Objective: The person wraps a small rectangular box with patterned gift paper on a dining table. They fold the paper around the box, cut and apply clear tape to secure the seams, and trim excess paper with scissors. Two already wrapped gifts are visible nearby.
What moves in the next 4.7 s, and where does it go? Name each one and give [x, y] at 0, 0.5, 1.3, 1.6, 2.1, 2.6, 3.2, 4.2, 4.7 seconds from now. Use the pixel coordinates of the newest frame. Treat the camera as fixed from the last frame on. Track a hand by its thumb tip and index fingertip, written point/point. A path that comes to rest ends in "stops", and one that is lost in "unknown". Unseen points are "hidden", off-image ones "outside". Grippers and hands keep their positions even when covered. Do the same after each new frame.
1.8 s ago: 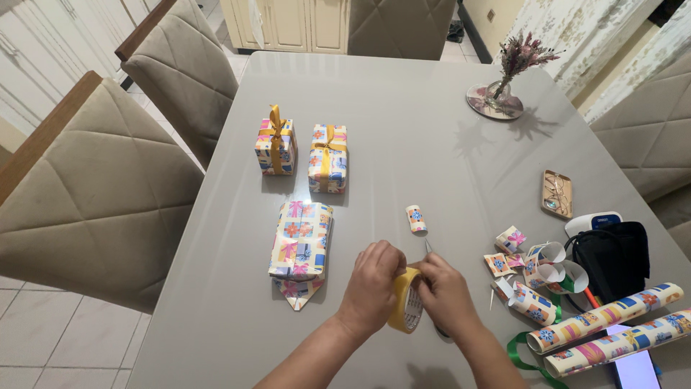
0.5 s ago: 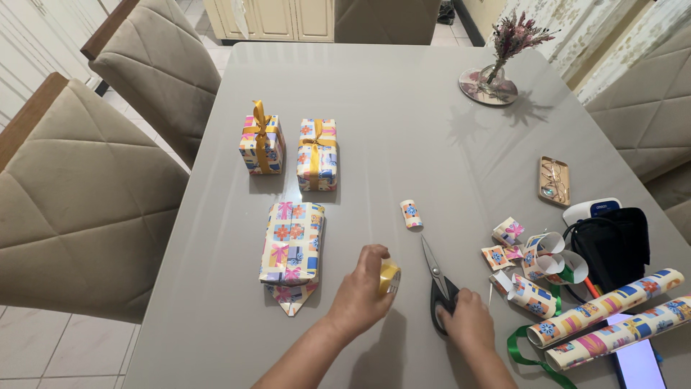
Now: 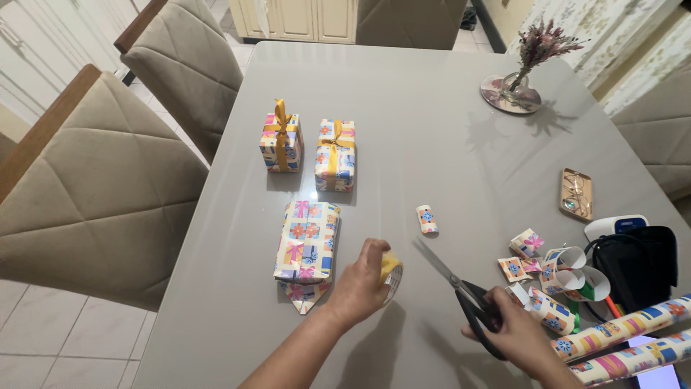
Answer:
yellowish tape roll: [390, 276] [383, 268] [400, 294] [406, 303] stops
black-handled scissors: [460, 287] [433, 280] [444, 287] [465, 296] [464, 298] [458, 293] stops
left hand: [384, 282]/[383, 248] [378, 285]/[380, 251] [390, 293]/[410, 267] [422, 323]/[443, 304] [424, 314]/[431, 297] [349, 296]/[346, 275] [311, 331]/[313, 306] [291, 279]/[297, 261] [290, 280]/[295, 261]
right hand: [465, 331]/[492, 312] [445, 329]/[469, 294] [465, 311]/[479, 296] [473, 322]/[493, 321] [466, 324]/[486, 309] [382, 291]/[388, 275] [339, 304]/[338, 308] [305, 296]/[311, 297] [304, 288]/[312, 290]

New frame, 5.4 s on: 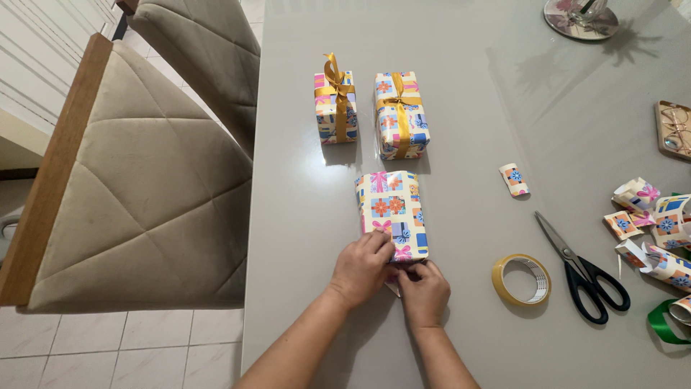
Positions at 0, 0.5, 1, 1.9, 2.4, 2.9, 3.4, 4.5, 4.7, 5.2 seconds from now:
yellowish tape roll: [521, 280] [521, 280] [521, 280] [521, 280] [521, 280] [521, 280] [521, 280] [518, 280] [524, 277] [595, 311]
left hand: [392, 272]/[391, 246] [383, 260]/[389, 247] [384, 298]/[397, 282] [398, 290]/[396, 283] [394, 281]/[385, 276] [388, 280]/[375, 274] [390, 282]/[372, 274] [457, 323]/[458, 306] [495, 319]/[500, 292] [573, 338]/[548, 264]
right hand: [400, 270]/[407, 268] [411, 268]/[419, 269] [423, 288]/[429, 283] [409, 282]/[413, 277] [406, 275]/[410, 274] [404, 277]/[408, 274] [413, 301]/[401, 282] [553, 282]/[533, 268] [545, 288]/[541, 273] [588, 303]/[570, 271]

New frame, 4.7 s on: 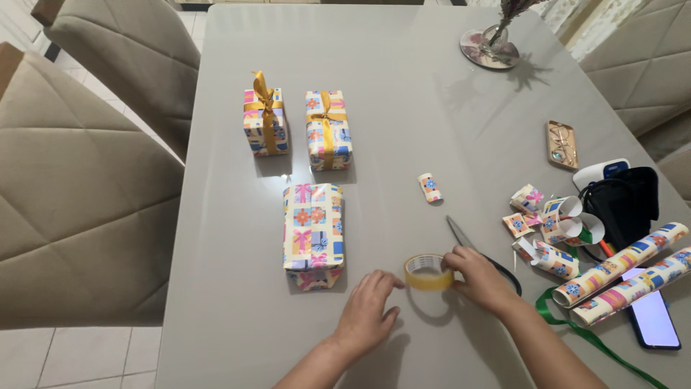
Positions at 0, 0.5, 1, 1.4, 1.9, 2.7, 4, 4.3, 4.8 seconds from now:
yellowish tape roll: [429, 272] [460, 293] [473, 315] [473, 315] [457, 264] [454, 237] [410, 237] hidden hidden
black-handled scissors: [468, 244] [468, 244] [468, 244] [468, 244] [468, 244] [468, 244] [448, 249] stops
left hand: [396, 310]/[399, 285] [446, 318]/[430, 256] [462, 299]/[461, 289] [460, 282]/[455, 284] [454, 241]/[452, 243] [442, 249]/[452, 204] [409, 247]/[415, 209] [414, 249]/[421, 211] [416, 254]/[420, 219]
right hand: [449, 283]/[446, 269] [467, 289]/[455, 263] [466, 294]/[465, 270] [466, 289]/[458, 271] [455, 240]/[452, 239] [489, 276]/[504, 265] [456, 287]/[479, 262] [453, 285]/[478, 263] [457, 285]/[483, 268]

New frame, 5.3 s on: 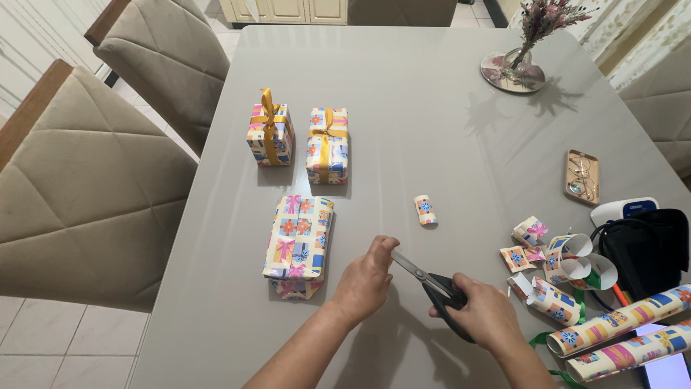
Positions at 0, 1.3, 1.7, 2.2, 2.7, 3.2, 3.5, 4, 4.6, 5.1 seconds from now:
black-handled scissors: [426, 280] [445, 274] stops
left hand: [387, 277]/[394, 244] [282, 304]/[273, 283] [284, 300]/[276, 279] [288, 302]/[279, 281] [290, 302]/[282, 284] [294, 300]/[283, 282] [295, 298]/[281, 278] [291, 299]/[260, 281] [283, 309]/[279, 279] [293, 330]/[296, 302]
right hand: [428, 312]/[459, 302] [430, 281]/[444, 268] [299, 303]/[306, 290] [296, 302]/[302, 297] [302, 299]/[308, 298] [305, 295]/[314, 294] [306, 295]/[315, 297] [307, 297]/[322, 298] [297, 307]/[312, 294] [314, 310]/[316, 308]

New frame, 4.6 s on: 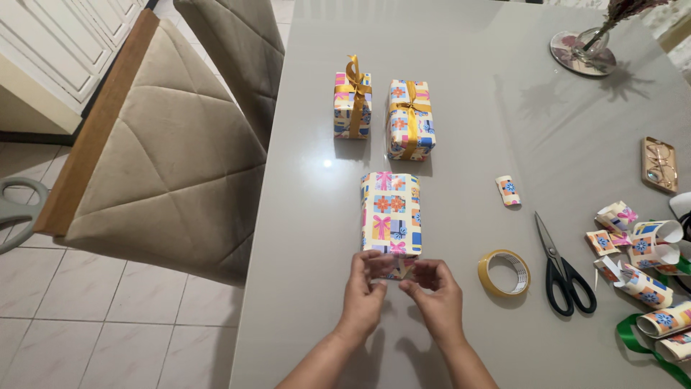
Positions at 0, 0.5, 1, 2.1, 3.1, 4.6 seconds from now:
left hand: [383, 282]/[379, 253] [393, 303]/[394, 276] [383, 290]/[394, 276] [382, 273]/[395, 252] [385, 261]/[397, 249] [384, 263]/[396, 249]
right hand: [401, 281]/[415, 269] [413, 285]/[414, 283] [422, 271]/[426, 277] [401, 286]/[415, 288] [395, 285]/[404, 279] [394, 271]/[405, 272]

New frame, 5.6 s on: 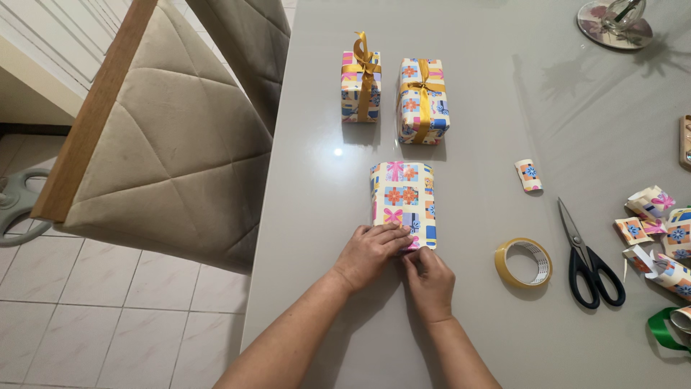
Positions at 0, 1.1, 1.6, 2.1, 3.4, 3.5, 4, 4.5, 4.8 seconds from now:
box in patterned gift paper, no ribbon: [404, 206] [403, 207] [405, 206] [402, 209] [418, 219] stops
left hand: [393, 250]/[407, 239] [392, 251]/[407, 239] [402, 249]/[410, 239] [357, 202]/[346, 187] [392, 238]/[392, 217] [393, 238]/[394, 217] [399, 244]/[408, 220] [389, 209]/[390, 195] [395, 213]/[401, 209]
right hand: [406, 258]/[415, 260] [407, 254]/[437, 261] [431, 253]/[450, 244] [463, 219]/[449, 223] [438, 238]/[448, 218] [439, 239]/[445, 218] [428, 239]/[426, 221] [483, 213]/[458, 200] [451, 214]/[439, 201]

